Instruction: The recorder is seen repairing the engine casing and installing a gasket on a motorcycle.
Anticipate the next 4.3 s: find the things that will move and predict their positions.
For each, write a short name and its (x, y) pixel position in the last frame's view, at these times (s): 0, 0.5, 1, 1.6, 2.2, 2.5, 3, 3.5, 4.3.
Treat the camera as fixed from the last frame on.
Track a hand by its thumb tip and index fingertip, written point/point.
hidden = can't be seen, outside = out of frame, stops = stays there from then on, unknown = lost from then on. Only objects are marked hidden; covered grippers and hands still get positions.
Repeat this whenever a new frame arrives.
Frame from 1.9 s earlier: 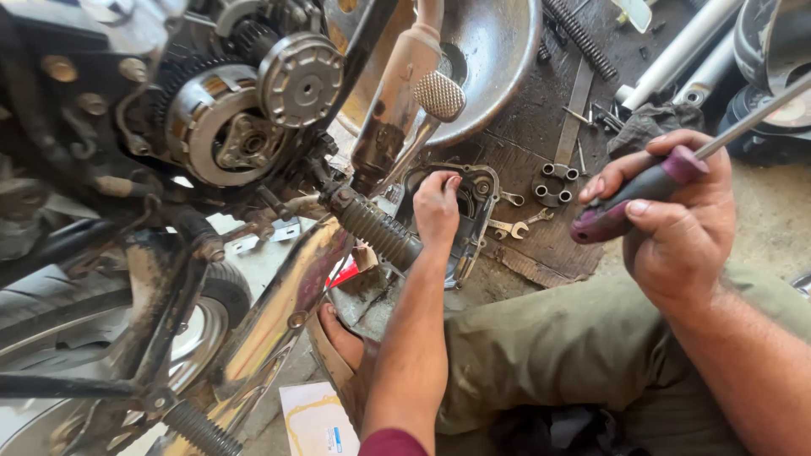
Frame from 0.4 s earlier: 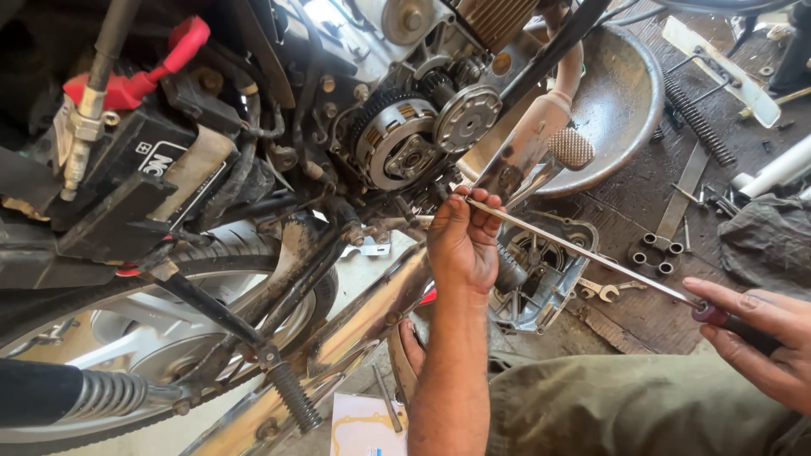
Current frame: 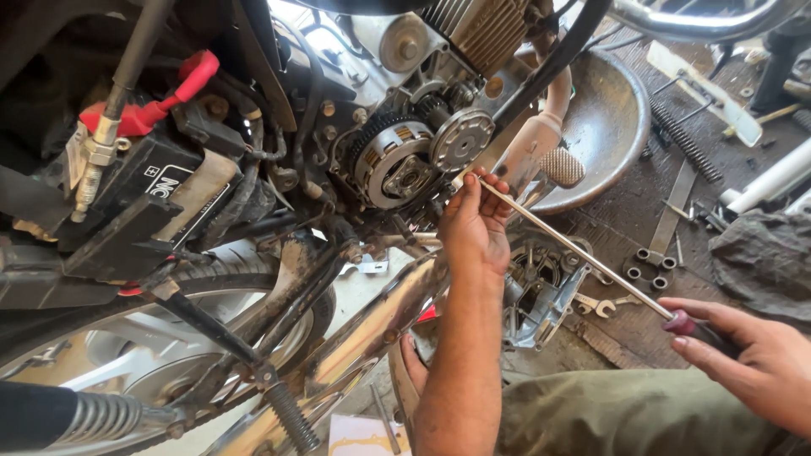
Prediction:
long screwdriver with black and purple handle: (615, 276) (609, 271) (601, 281) (637, 288) (659, 271) (651, 273) (663, 271) (650, 288) (666, 284)
small metal screw: (474, 176) (469, 167) (469, 160) (489, 158) (516, 139) (506, 143) (511, 138) (493, 157) (509, 147)
left hand: (468, 176)/(478, 173) (468, 172)/(481, 165) (513, 213)/(531, 191) (584, 253)/(594, 249) (586, 255)/(597, 238) (590, 244)/(593, 237) (612, 258)/(624, 265) (616, 258)/(624, 253) (604, 255)/(618, 249)
right hand: (674, 344)/(667, 306) (680, 348)/(667, 298) (677, 363)/(671, 299) (787, 412)/(774, 344) outside outside/(790, 311) outside/(802, 322) (775, 400)/(718, 347) outside/(762, 340)

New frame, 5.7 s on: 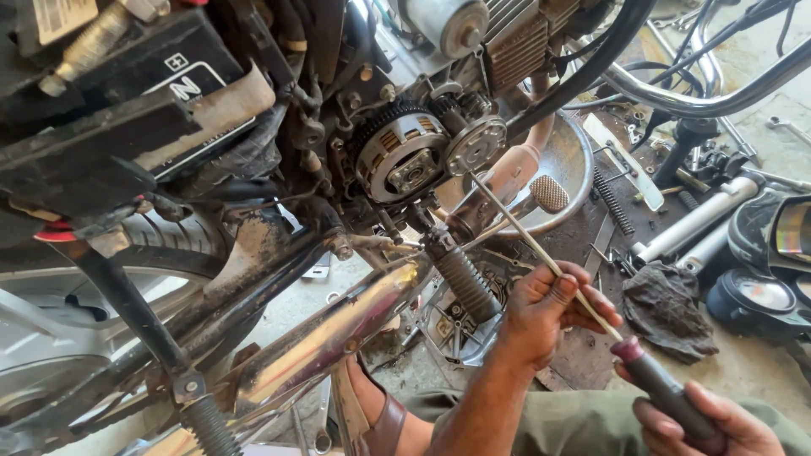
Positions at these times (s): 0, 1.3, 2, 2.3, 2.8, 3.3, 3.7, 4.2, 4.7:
long screwdriver with black and purple handle: (590, 309) (591, 326) (619, 317) (732, 341) (674, 300) (656, 300) (643, 297) (608, 303) (525, 358)
left hand: (569, 275)/(587, 278) (552, 277)/(569, 272) (572, 302)/(581, 292) (468, 291)/(469, 286) (469, 290)/(469, 292) (471, 289)/(466, 295) (467, 286)/(462, 289) (528, 246)/(530, 236) (392, 239)/(405, 231)
right hand: (722, 400)/(691, 365) (633, 420)/(652, 367) (686, 402)/(645, 357) (665, 399)/(673, 359) (641, 399)/(637, 358) (635, 408)/(630, 362) (621, 412)/(619, 369) (619, 431)/(623, 381) (601, 438)/(592, 380)

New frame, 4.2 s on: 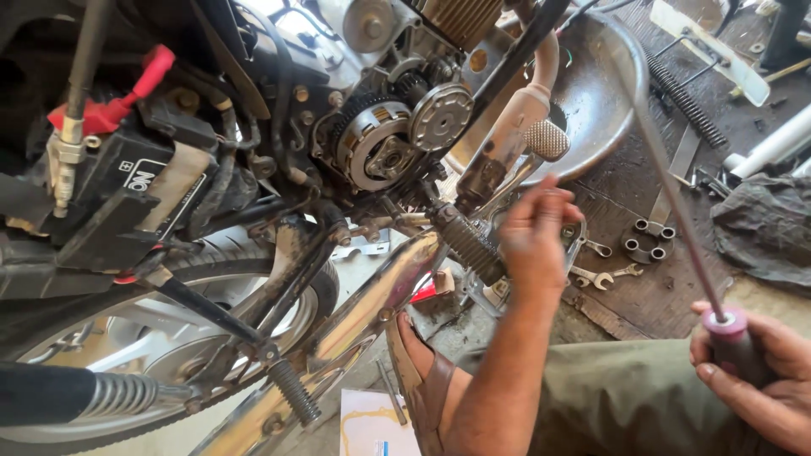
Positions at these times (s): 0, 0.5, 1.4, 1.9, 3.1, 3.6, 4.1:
long screwdriver with black and purple handle: (686, 228) (588, 302) (615, 277) (608, 259) (648, 251) (636, 266) (626, 271)
small metal screw: hidden (418, 219) (444, 175) (435, 142) (498, 109) (488, 115) (466, 125)
left hand: (555, 193)/(557, 180) (409, 222)/(418, 212) (437, 181)/(449, 171) (433, 153)/(445, 139) (531, 212)/(555, 201) (545, 225)/(562, 226) (541, 224)/(560, 213)
right hand: (708, 371)/(709, 316) (684, 378)/(667, 319) (692, 360)/(690, 307) (692, 364)/(688, 301) (803, 351)/outside outside/(763, 332) outside/(745, 335)

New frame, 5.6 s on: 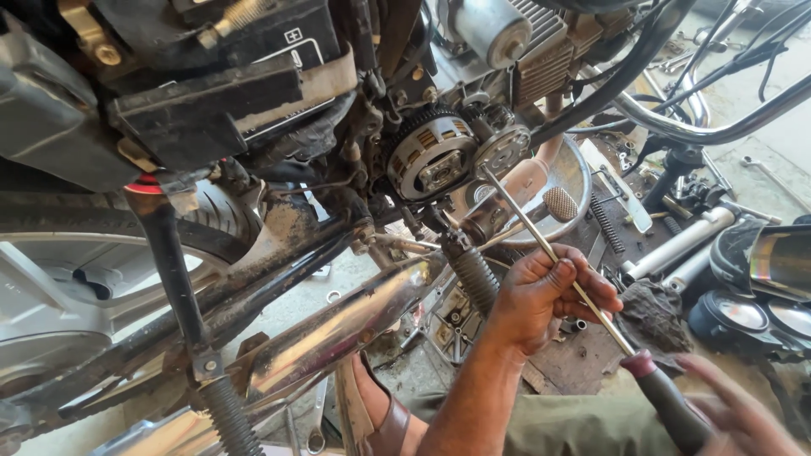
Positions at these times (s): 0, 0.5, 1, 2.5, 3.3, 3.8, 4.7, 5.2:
long screwdriver with black and purple handle: (602, 318) (599, 323) (597, 324) (599, 336) (594, 340) (723, 293) (658, 299) (659, 299)
left hand: (569, 258)/(580, 276) (561, 261)/(577, 270) (559, 260)/(575, 264) (558, 260)/(574, 263) (546, 257)/(567, 261) (550, 312)/(559, 303) (473, 310)/(471, 313) (490, 292)/(485, 293)

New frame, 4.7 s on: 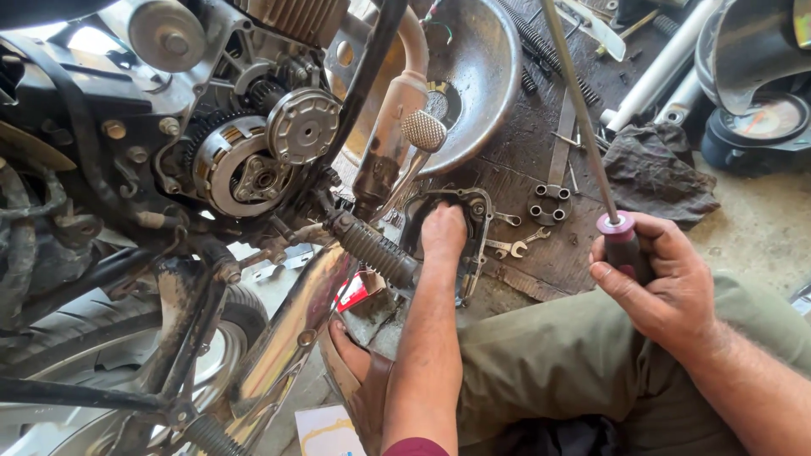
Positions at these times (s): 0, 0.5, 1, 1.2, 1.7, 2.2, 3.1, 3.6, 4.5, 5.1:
long screwdriver with black and purple handle: (594, 155) (592, 156) (558, 186) (533, 210) (496, 276) (500, 273) (503, 206) (510, 202) (547, 191) (529, 212)
small metal screw: hidden hidden hidden hidden (297, 242) (297, 242) (321, 107) (330, 91) (358, 71) (328, 95)
left hand: (455, 216)/(456, 219) (444, 207)/(440, 210) (448, 203)/(443, 192) (393, 227)/(379, 193) (295, 253)/(295, 234) (296, 252)/(300, 235) (324, 118)/(334, 99) (384, 163)/(407, 132) (485, 185)/(498, 173) (490, 186)/(509, 170)
right hand: (597, 273)/(613, 227) (600, 273)/(614, 228) (599, 300)/(606, 248) (594, 306)/(593, 259) (582, 322)/(563, 281) (584, 317)/(570, 277) (584, 298)/(582, 235) (608, 277)/(592, 227) (668, 289)/(696, 211) (649, 332)/(704, 260)

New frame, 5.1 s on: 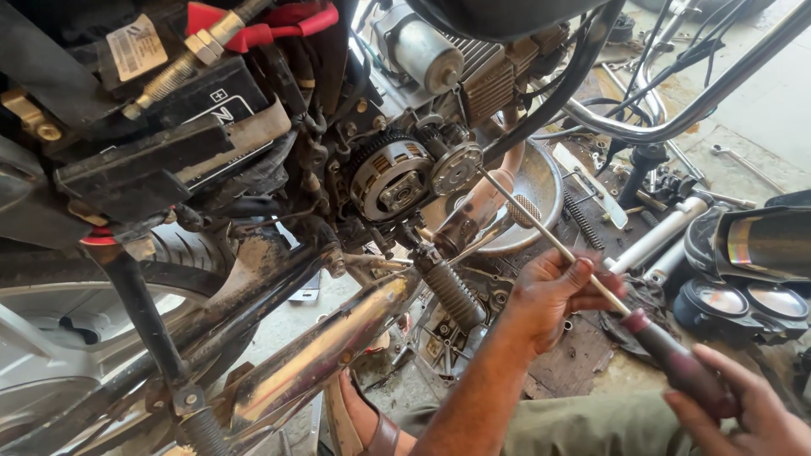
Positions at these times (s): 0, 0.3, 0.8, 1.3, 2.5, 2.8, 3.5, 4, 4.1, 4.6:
long screwdriver with black and purple handle: (603, 289) (606, 295) (612, 298) (607, 296) (703, 321) (650, 296) (644, 291) (610, 294) (595, 308) (539, 342)
left hand: (585, 261)/(598, 256) (587, 266)/(591, 263) (582, 264)/(590, 255) (584, 266)/(598, 253) (448, 349)/(449, 344) (467, 325)/(468, 320) (466, 331)/(465, 331) (532, 305)/(529, 302) (497, 254)/(502, 249) (409, 253)/(421, 245)
right hand: (682, 395)/(715, 354) (666, 418)/(735, 347) (686, 396)/(714, 353) (661, 377)/(673, 327) (643, 379)/(645, 348) (637, 368)/(636, 342) (641, 371)/(635, 340) (627, 383)/(622, 347) (624, 390)/(618, 354) (602, 400)/(587, 358)

